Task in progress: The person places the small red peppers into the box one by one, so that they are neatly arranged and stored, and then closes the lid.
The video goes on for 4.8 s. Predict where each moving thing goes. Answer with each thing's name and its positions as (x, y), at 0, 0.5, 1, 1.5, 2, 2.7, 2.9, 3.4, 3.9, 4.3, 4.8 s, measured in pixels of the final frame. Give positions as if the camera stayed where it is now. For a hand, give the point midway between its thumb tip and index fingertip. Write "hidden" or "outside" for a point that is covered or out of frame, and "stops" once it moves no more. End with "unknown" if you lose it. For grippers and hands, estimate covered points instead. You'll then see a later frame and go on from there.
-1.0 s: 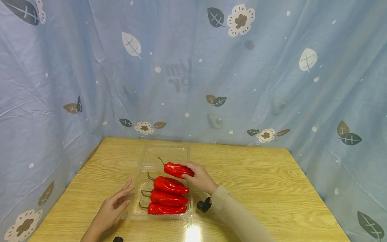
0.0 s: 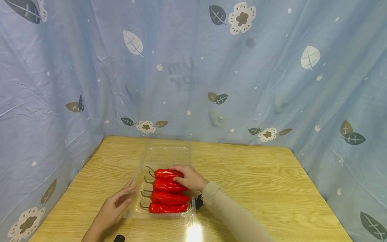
clear plastic box's hinged lid: (167, 155) (167, 155) (167, 155) (167, 155) (167, 155) (167, 155) (167, 155) (167, 153) (168, 149) (167, 146) (166, 144)
right hand: (170, 174) (169, 174) (170, 173) (177, 166) (191, 157) (194, 155) (192, 155) (192, 154) (192, 152) stops

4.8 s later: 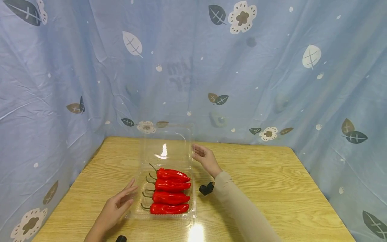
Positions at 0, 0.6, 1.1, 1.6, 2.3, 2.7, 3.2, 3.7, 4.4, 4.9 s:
clear plastic box's hinged lid: (167, 145) (165, 147) (165, 153) (162, 163) (161, 179) (161, 186) (161, 187) stops
left hand: (135, 195) (135, 195) (135, 195) (135, 195) (134, 195) (132, 192) (125, 186) (132, 189) (140, 200) (135, 197)
right hand: (193, 150) (194, 154) (195, 163) (196, 173) (197, 184) (197, 187) (195, 191) (192, 194) stops

